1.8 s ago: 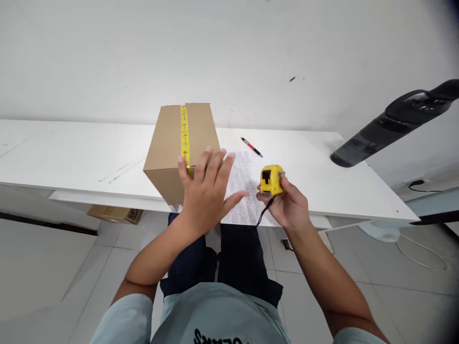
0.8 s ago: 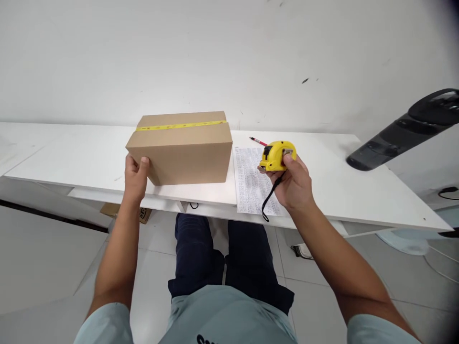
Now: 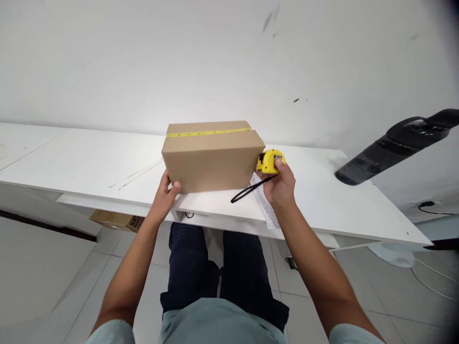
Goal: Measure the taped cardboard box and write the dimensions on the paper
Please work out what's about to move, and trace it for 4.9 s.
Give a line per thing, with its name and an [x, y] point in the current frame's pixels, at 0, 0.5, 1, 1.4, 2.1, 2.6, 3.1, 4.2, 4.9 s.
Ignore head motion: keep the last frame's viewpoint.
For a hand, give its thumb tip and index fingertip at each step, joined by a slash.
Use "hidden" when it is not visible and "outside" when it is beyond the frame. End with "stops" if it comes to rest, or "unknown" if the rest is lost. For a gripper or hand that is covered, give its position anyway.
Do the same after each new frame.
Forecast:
taped cardboard box: [212, 156] [209, 161] [209, 161] [209, 161] [209, 161] [205, 160] [220, 180] stops
yellow tape measure: [271, 161] [260, 221] [326, 151] [289, 141] [274, 187] [252, 206] [245, 258] [294, 213] [279, 179]
left hand: [180, 181]/[175, 165] [225, 245]/[226, 246] [135, 171]/[135, 161] [156, 166]/[157, 152] [206, 212]/[207, 214] [186, 196]/[165, 181] [169, 157]/[158, 141] unknown
right hand: [275, 157]/[269, 156] [265, 234]/[267, 205] [301, 165]/[319, 144] [280, 151]/[290, 132] [269, 197]/[272, 176] [249, 207]/[252, 179] [253, 283]/[230, 247] [280, 226]/[290, 181] [285, 181]/[294, 153]

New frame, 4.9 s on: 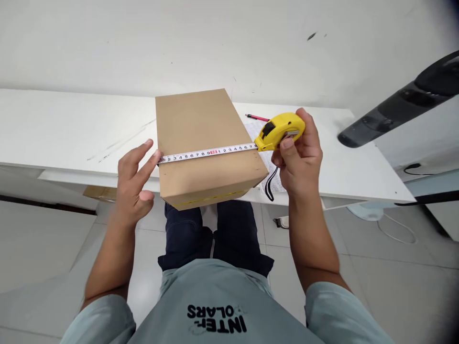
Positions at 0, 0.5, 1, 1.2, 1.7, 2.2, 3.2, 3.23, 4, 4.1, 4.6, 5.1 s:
taped cardboard box: [204, 148] [204, 148] [204, 148] [204, 148] [173, 133] [166, 133] stops
yellow tape measure: [280, 131] [286, 130] [285, 227] [309, 207] [328, 191] [288, 132] [293, 128] stops
red and black pen: [258, 118] [258, 118] [258, 118] [258, 118] [258, 118] [258, 118] [283, 108] [284, 106] [281, 110] [280, 111] [277, 112] [275, 114]
handwritten sheet of paper: [273, 162] [273, 162] [273, 162] [273, 162] [256, 161] [248, 170] stops
left hand: [151, 198]/[161, 154] [151, 163]/[149, 155] [253, 258]/[255, 247] [299, 220]/[300, 194] [259, 203]/[252, 178] [243, 205]/[239, 186] [238, 203]/[239, 186] stops
right hand: [283, 142]/[297, 107] [282, 140]/[294, 107] [301, 242]/[296, 211] [320, 213]/[314, 210] [335, 191]/[328, 193] [297, 127]/[299, 129] [248, 137]/[250, 139] [248, 137]/[250, 140] [251, 137]/[252, 141] stops

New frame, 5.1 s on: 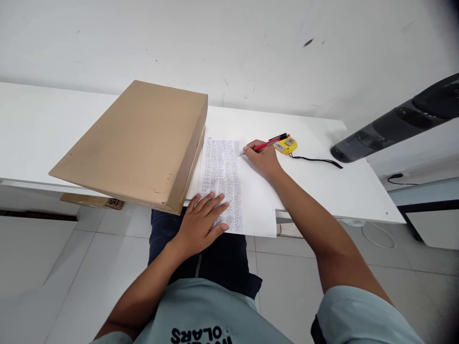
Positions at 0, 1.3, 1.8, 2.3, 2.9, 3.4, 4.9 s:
taped cardboard box: [141, 145] [141, 145] [141, 145] [144, 158] [126, 176] stops
yellow tape measure: [286, 144] [286, 144] [286, 144] [277, 146] [167, 292] hidden [197, 307]
red and black pen: [265, 144] [264, 145] [235, 155] [217, 161] stops
left hand: [226, 225]/[228, 205] [225, 224]/[228, 205] [237, 239]/[236, 218] [89, 194]/[66, 165] [192, 283]/[190, 331] outside unknown
right hand: [244, 150]/[246, 154] [246, 152]/[249, 155] [244, 151]/[240, 136] [270, 149]/[281, 143] [203, 265]/[217, 221] [244, 193]/[273, 153] [221, 270]/[226, 229]

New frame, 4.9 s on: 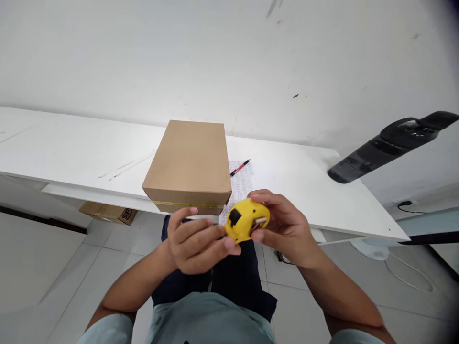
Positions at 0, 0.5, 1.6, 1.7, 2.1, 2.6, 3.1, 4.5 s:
taped cardboard box: [191, 166] [176, 163] [215, 179] [216, 178] [223, 172] stops
yellow tape measure: [247, 219] [248, 197] [260, 184] [255, 185] [235, 186] [314, 168] [314, 163] [304, 206]
right hand: [249, 234]/[253, 201] [251, 197]/[252, 185] [261, 207]/[282, 164] [256, 204]/[274, 161] [237, 204]/[245, 168] [292, 191]/[312, 159] [305, 177]/[319, 151] [299, 214]/[301, 188]

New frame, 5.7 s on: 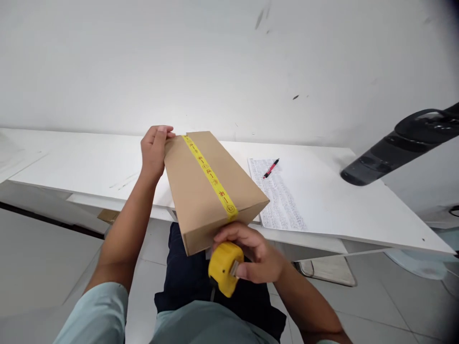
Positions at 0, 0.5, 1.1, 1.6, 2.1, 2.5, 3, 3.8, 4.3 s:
taped cardboard box: [210, 189] [217, 169] stops
yellow tape measure: [225, 267] [236, 256] [329, 204] [280, 172] [278, 170] [290, 179] [285, 257] [329, 256] [258, 244]
handwritten sheet of paper: [285, 195] [285, 195] [285, 195] [285, 195] [285, 195] [285, 195] [285, 195] [246, 187] [249, 208]
left hand: [158, 123]/[173, 130] [214, 282]/[215, 263] [122, 175]/[120, 165] [170, 184]/[169, 167] [182, 189]/[179, 170] [177, 195]/[176, 188] [272, 268]/[268, 247] [233, 222]/[235, 208] [260, 281]/[253, 231]
right hand: [233, 278]/[212, 239] [248, 278]/[243, 229] [341, 219]/[366, 204] [287, 181]/[300, 160] [285, 179]/[298, 159] [299, 189]/[317, 167] [299, 258]/[298, 247] [341, 257]/[327, 247] [267, 239]/[260, 232]

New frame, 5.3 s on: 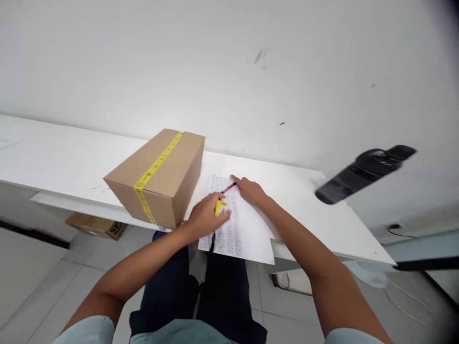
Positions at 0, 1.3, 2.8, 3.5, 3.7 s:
yellow tape measure: [220, 205] [228, 175] [233, 180] stops
red and black pen: [229, 187] [261, 179] stops
left hand: [229, 211]/[226, 198] [235, 178]/[231, 172] [241, 180]/[242, 176] stops
right hand: [239, 185]/[233, 176] [246, 183]/[251, 193] [247, 184]/[251, 194] [248, 184]/[253, 193] [249, 184]/[256, 193]

